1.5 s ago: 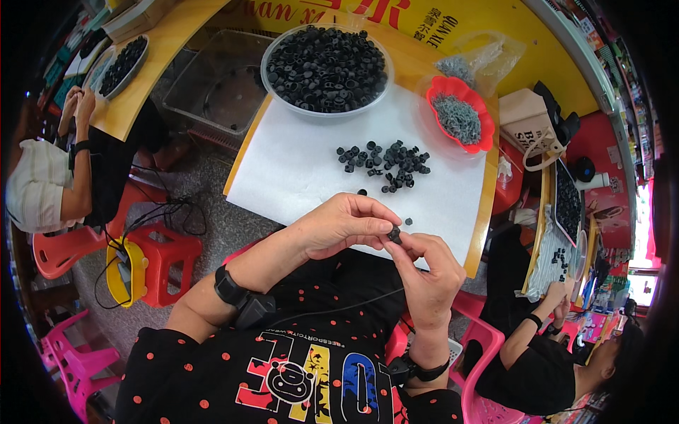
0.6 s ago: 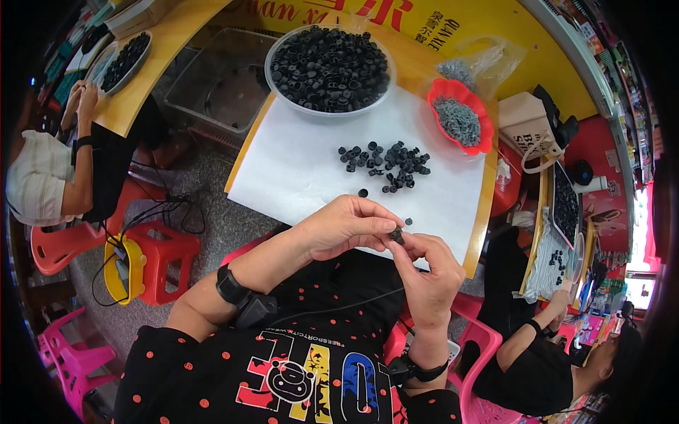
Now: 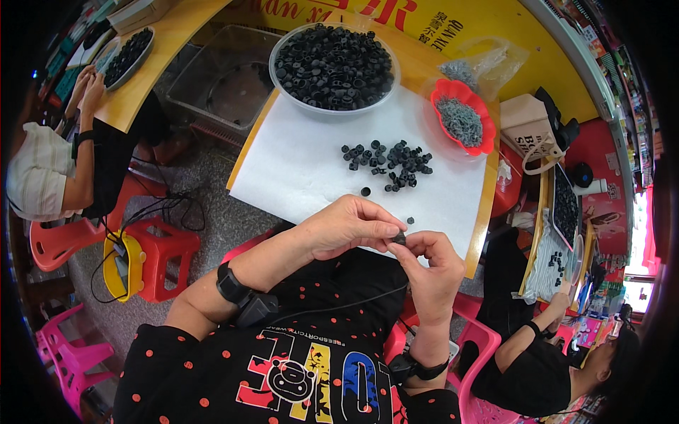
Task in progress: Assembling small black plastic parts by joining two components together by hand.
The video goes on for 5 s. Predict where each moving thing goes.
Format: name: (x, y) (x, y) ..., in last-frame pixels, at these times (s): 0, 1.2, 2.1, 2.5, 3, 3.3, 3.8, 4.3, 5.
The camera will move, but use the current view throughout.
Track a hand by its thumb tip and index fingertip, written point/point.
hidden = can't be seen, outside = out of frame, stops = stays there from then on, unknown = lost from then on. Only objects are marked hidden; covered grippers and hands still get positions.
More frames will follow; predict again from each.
small black plastic cap: (399, 236) (397, 233) (397, 235) (397, 234) (396, 241) (397, 241) (400, 232) (399, 236) (403, 220)
left hand: (392, 223)/(399, 225) (392, 219)/(399, 223) (392, 220)/(399, 225) (391, 220)/(399, 224) (390, 227)/(399, 221) (391, 228)/(400, 229) (395, 218)/(401, 220) (391, 221)/(397, 217) (392, 206)/(399, 203)

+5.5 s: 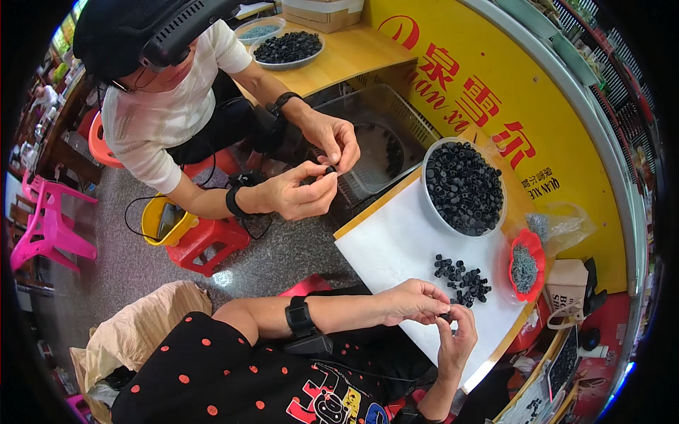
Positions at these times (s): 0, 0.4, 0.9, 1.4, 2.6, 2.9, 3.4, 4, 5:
small black plastic cap: (446, 315) (442, 302) (439, 297) (430, 278) (433, 286) (429, 290) (415, 296) (433, 294) (439, 309)
left hand: (444, 305)/(445, 303) (438, 304)/(438, 296) (438, 300)/(435, 297) (423, 268)/(432, 271) (424, 284)/(434, 281) (420, 282)/(434, 280) (405, 280)/(425, 285) (421, 293)/(434, 288) (438, 304)/(446, 301)
right hand: (436, 316)/(446, 310) (434, 306)/(444, 301) (427, 307)/(439, 299) (427, 304)/(436, 295) (424, 294)/(434, 282) (415, 295)/(438, 284) (435, 313)/(446, 303) (428, 315)/(446, 310) (436, 330)/(448, 328)

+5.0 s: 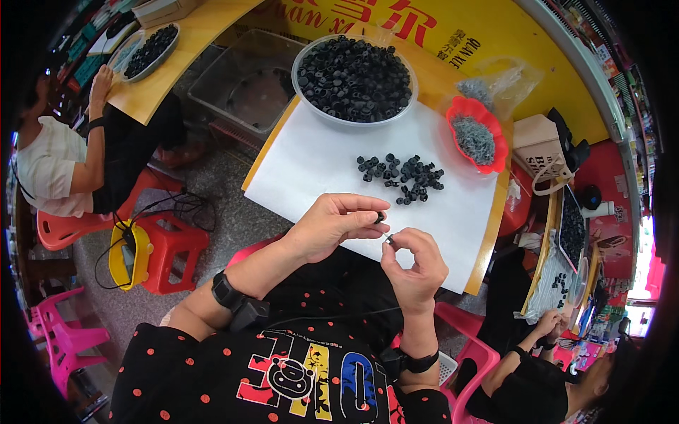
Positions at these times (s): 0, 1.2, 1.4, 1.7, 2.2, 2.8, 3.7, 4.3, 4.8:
small black plastic cap: (379, 217) (395, 240) (395, 244) (394, 246) (389, 234) (384, 219) (384, 224) (384, 229) (386, 231)
small gray plastic insert: (389, 241) (399, 239) (399, 243) (397, 245) (408, 238) (414, 235) (389, 230) stops
left hand: (373, 212)/(384, 206) (392, 233)/(393, 237) (390, 235)/(392, 236) (389, 238)/(392, 238) (394, 222)/(395, 221) (382, 208)/(393, 209) (370, 221)/(384, 209) (373, 221)/(384, 218) (374, 221)/(385, 222)
right hand: (387, 242)/(396, 234) (393, 246)/(401, 234) (394, 251)/(398, 239) (394, 251)/(398, 239) (400, 244)/(409, 234) (403, 241)/(414, 228) (382, 237)/(398, 225) (381, 239)/(395, 231) (380, 240)/(394, 232)

